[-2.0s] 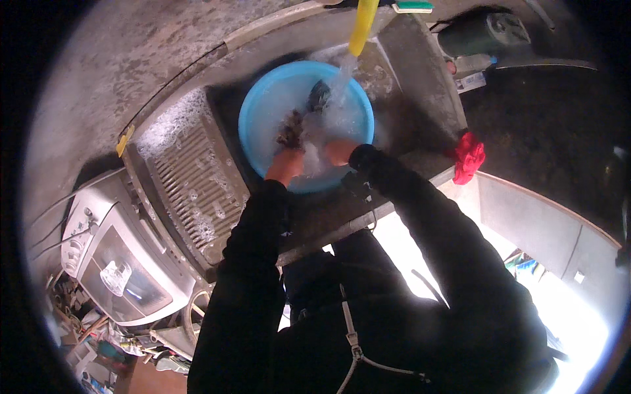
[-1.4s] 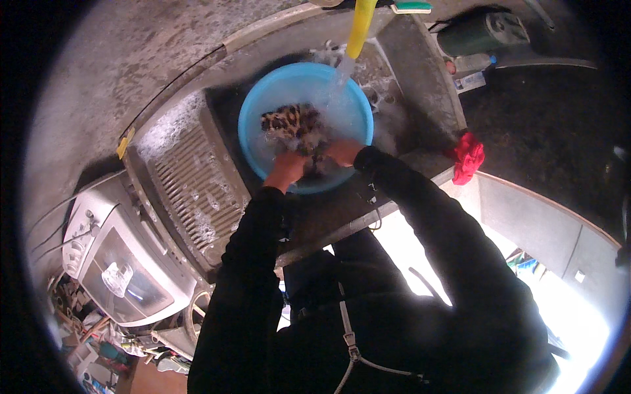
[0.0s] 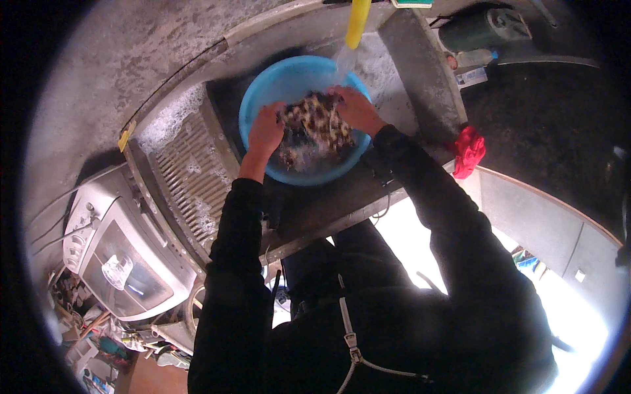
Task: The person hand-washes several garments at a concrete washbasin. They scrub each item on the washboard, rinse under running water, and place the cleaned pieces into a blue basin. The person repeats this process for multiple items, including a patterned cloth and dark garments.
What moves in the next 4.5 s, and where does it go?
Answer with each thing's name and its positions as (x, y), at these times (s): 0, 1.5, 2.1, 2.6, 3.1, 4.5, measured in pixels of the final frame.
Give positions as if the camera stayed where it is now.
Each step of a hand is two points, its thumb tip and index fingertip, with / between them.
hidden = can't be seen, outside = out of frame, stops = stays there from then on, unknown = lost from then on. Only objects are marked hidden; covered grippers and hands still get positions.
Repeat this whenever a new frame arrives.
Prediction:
leopard-print cloth: (314, 126) (214, 175) (203, 194) (302, 126) (298, 122) (302, 119)
left hand: (286, 131)/(287, 115) (209, 168)/(216, 148) (241, 198)/(226, 186) (261, 136)/(250, 121) (295, 159)/(297, 153) (278, 123)/(271, 103)
right hand: (334, 114)/(323, 102) (227, 217)/(211, 184) (203, 214)/(201, 194) (338, 110)/(334, 92) (326, 157)/(317, 150) (328, 127)/(323, 110)

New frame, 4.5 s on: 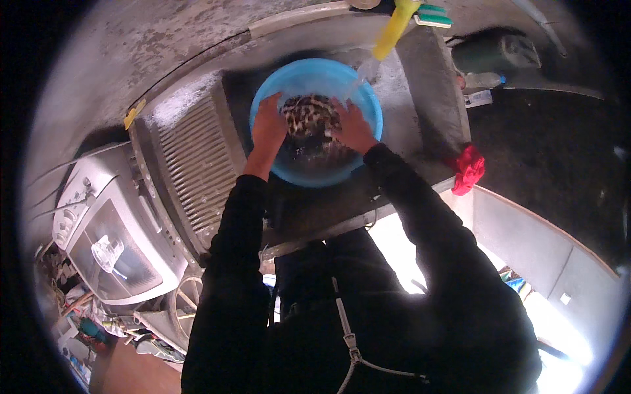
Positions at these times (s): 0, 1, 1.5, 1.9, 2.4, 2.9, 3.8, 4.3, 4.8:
leopard-print cloth: (312, 120) (317, 122) (286, 119) (239, 110) (236, 114) (252, 221) (276, 292) stops
left hand: (288, 121)/(283, 101) (302, 147)/(287, 125) (239, 138)/(251, 126) (185, 199)/(200, 169) (199, 192)/(202, 181) (216, 317)/(214, 304) (255, 306)/(247, 303) (255, 267)/(244, 268) (247, 251)/(240, 252)
right hand: (335, 131)/(333, 114) (332, 100)/(324, 102) (269, 154)/(265, 126) (182, 187)/(194, 178) (184, 207)/(198, 200) (209, 283)/(200, 268) (258, 290)/(249, 290) (286, 249)/(287, 245) (300, 245)/(299, 240)

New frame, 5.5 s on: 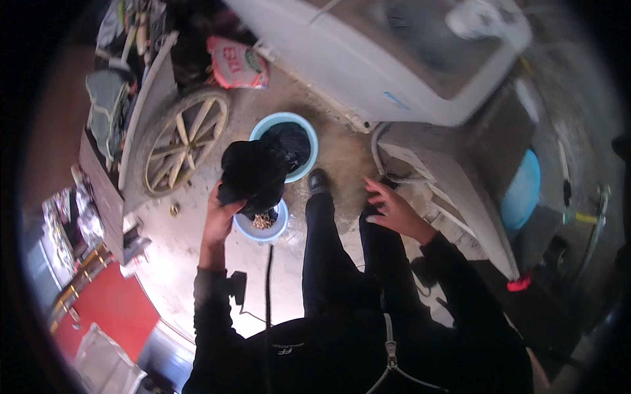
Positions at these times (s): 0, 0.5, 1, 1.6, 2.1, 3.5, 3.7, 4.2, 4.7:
black garment: (252, 175) (462, 48) (588, 146) (483, 119) (463, 117) (477, 130) (474, 144) (476, 155) (485, 130)
right hand: (373, 221)/(369, 183) (498, 244)/(550, 147) (588, 203)/(601, 177) (514, 175)/(523, 160) (508, 193)/(506, 190) (509, 140)/(509, 137) (508, 156)/(510, 151) (496, 170)/(505, 160) (545, 207)/(546, 200)

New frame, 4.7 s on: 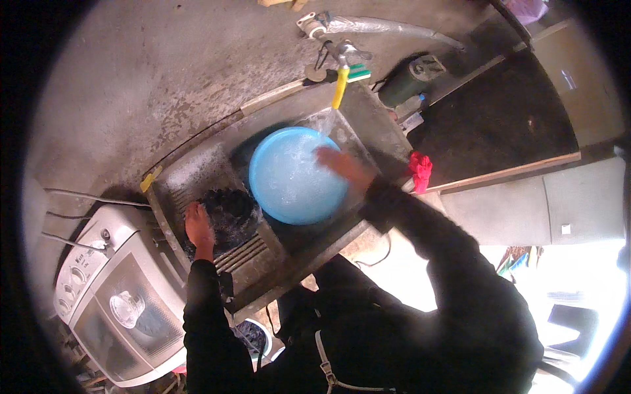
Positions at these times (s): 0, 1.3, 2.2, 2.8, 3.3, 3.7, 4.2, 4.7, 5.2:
black garment: (227, 219) (216, 228) (221, 212) (225, 227) (221, 219) (223, 217) (226, 225) (215, 204) (214, 208)
left hand: (200, 206)/(195, 199) (269, 203)/(273, 194) (206, 198)/(202, 199) (206, 209)/(201, 209) (200, 209)/(193, 208) (209, 207)/(203, 203) (214, 210)/(204, 206) (199, 185)/(193, 185) (198, 197)/(193, 196)
right hand: (315, 160)/(310, 149) (289, 181)/(276, 189) (212, 193)/(212, 184) (219, 212)/(217, 200) (210, 207)/(212, 197) (220, 206)/(217, 195) (211, 208)/(205, 195) (205, 183)/(207, 177) (209, 197)/(207, 182)

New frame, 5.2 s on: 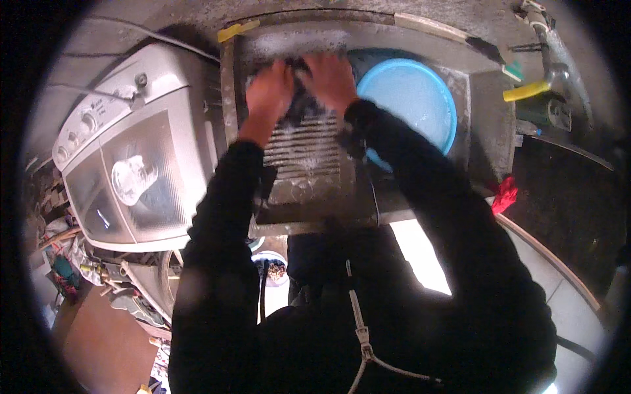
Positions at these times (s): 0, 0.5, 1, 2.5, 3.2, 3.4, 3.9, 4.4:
black garment: (299, 97) (301, 114) (301, 109) (321, 146) (299, 96) (306, 138) (315, 134) (306, 120)
left hand: (287, 75)/(280, 72) (292, 89)/(290, 86) (282, 95)/(278, 91) (318, 140)/(313, 128) (293, 83)/(282, 77) (299, 120)/(287, 110) (303, 131)/(299, 119) (295, 105)/(291, 100)
right hand: (301, 82)/(308, 65) (305, 93)/(310, 87) (300, 96)/(305, 88) (324, 133)/(326, 118) (303, 87)/(313, 79) (313, 129)/(320, 108) (317, 135)/(318, 118) (309, 99)/(314, 104)

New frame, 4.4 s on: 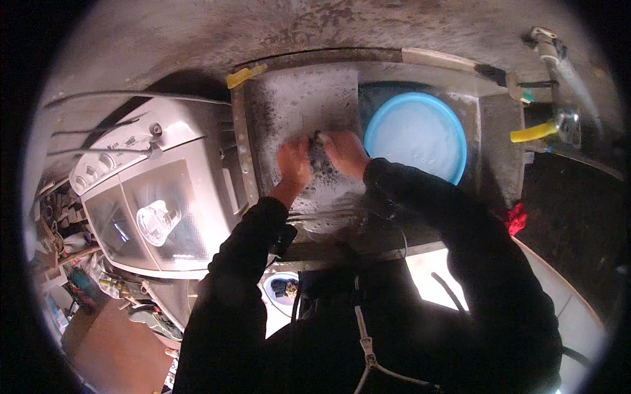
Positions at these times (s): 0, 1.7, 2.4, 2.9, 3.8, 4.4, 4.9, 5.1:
black garment: (319, 161) (319, 164) (319, 164) (319, 164) (310, 153) (313, 160) (317, 165) (319, 201)
left hand: (308, 146)/(304, 139) (393, 160)/(390, 153) (377, 162)/(376, 147) (357, 162)/(368, 145) (312, 112)/(305, 108) (308, 172)/(298, 164) (323, 145)/(314, 137) (322, 189)/(311, 174)
right hand: (321, 143)/(326, 145) (436, 149)/(435, 141) (418, 144)/(408, 137) (412, 144)/(379, 136) (328, 113)/(322, 102) (312, 109)/(308, 100) (338, 137)/(338, 128) (332, 190)/(330, 175)

